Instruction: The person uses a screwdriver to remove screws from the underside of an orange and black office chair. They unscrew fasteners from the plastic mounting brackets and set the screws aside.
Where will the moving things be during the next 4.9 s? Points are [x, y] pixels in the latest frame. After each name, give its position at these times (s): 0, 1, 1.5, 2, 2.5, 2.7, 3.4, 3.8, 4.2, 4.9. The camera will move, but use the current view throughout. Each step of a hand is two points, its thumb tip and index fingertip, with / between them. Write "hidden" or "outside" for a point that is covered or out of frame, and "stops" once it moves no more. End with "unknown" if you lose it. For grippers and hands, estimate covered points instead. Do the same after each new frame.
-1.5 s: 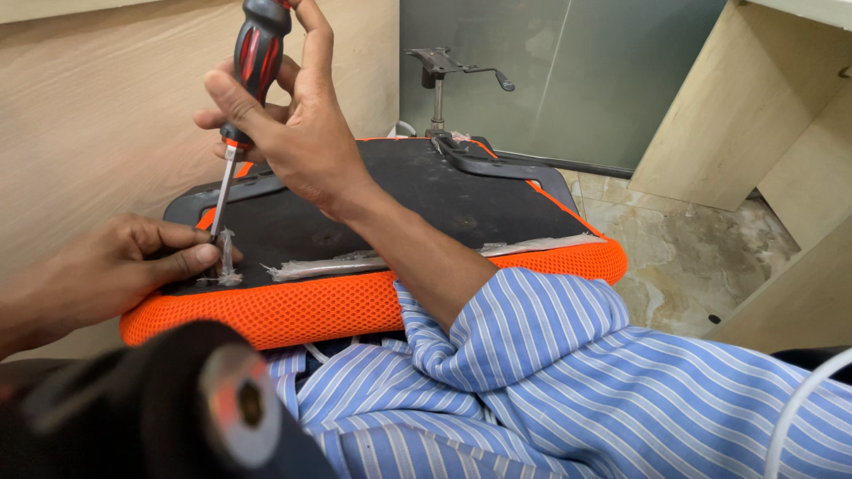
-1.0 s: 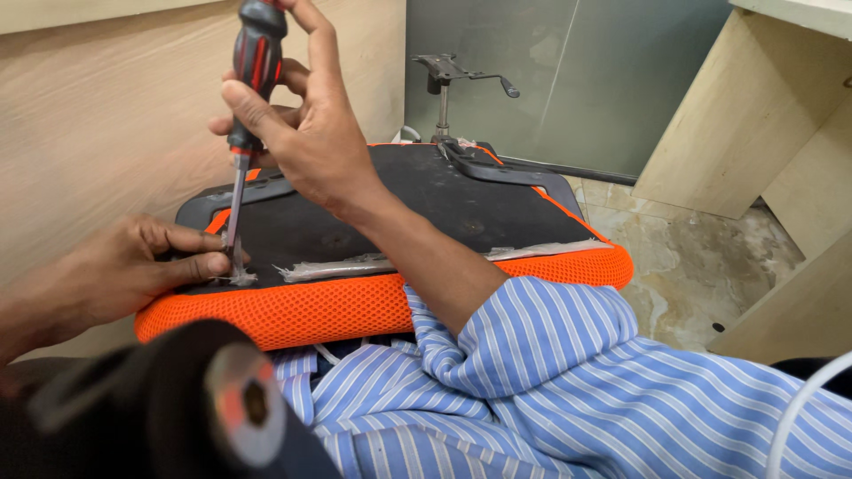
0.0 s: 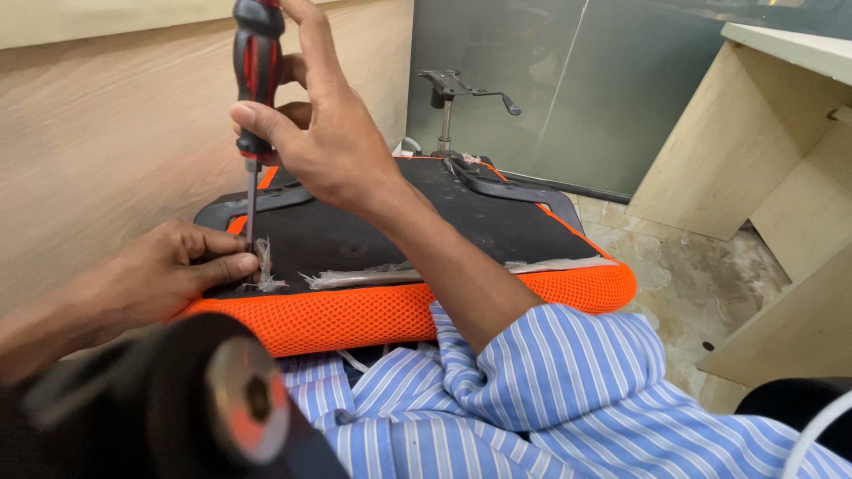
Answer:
red and black screwdriver: [254, 130] [296, 157] [295, 157] [247, 129] [222, 135] [220, 136] [228, 136] [225, 135] [192, 127] [184, 136]
small black screw: [249, 250] [252, 253] [252, 254] [246, 242] [227, 249] [229, 248] [230, 255] [223, 259] [222, 258] [213, 253]
left hand: [251, 264]/[263, 274] [250, 282]/[257, 281] [260, 276]/[263, 277] [241, 259]/[255, 255] [232, 271]/[242, 271] [231, 266]/[241, 269] [237, 269]/[247, 268] [231, 272]/[244, 272] [231, 273]/[235, 281] [223, 270]/[241, 272]
right hand: [238, 111]/outside [298, 123]/[357, 72] [292, 117]/[321, 103] [240, 149]/[219, 93] [196, 110]/[207, 107] [196, 110]/[209, 90] [204, 102]/[223, 65] [208, 113]/[212, 43] [167, 145]/[174, 50] [142, 156]/[157, 98]

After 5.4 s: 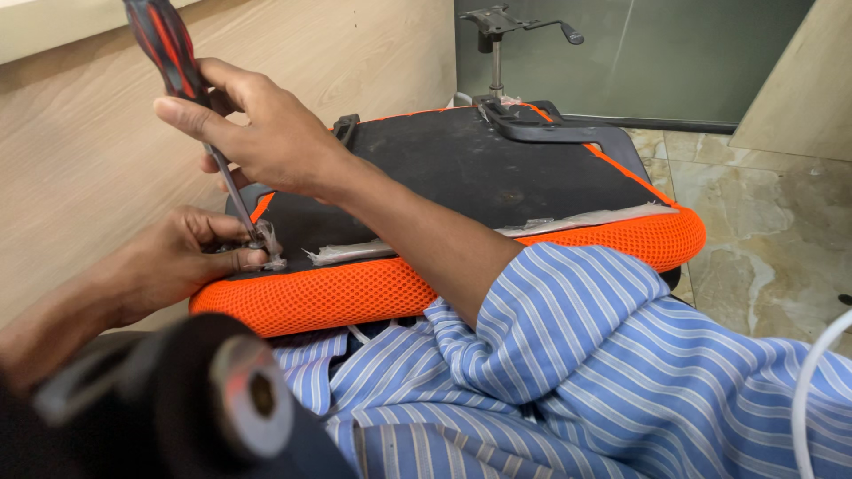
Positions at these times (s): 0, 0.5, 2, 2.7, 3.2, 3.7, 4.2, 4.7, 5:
red and black screwdriver: [198, 108] [205, 117] [199, 120] [209, 115] [214, 111] [217, 110] [216, 103] [214, 105] [207, 103]
left hand: [262, 255]/[275, 257] [262, 254]/[274, 258] [260, 253]/[275, 258] [260, 240]/[274, 256] [255, 234]/[267, 261] [255, 236]/[275, 255] [256, 237]/[272, 253] [265, 234]/[274, 261] [262, 236]/[274, 256]
right hand: [158, 108]/[175, 102] [181, 134]/[178, 73] [189, 161]/[190, 114] [187, 171]/[216, 102] [182, 119]/[197, 78] [173, 116]/[205, 73] [195, 108]/[215, 68] [179, 85]/[183, 68] [176, 121]/[200, 73]

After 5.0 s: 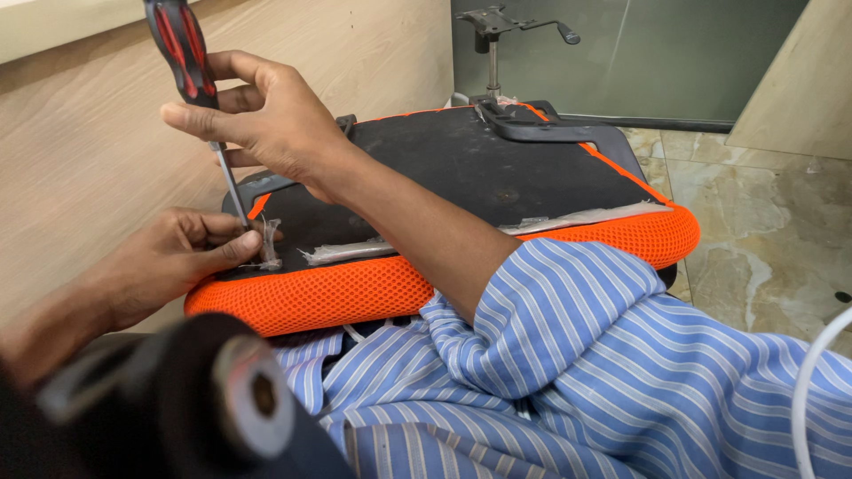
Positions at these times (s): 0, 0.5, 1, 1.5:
right hand: [174, 122]/[197, 74] [178, 119]/[190, 76] [175, 121]/[206, 85] [169, 108]/[179, 79]

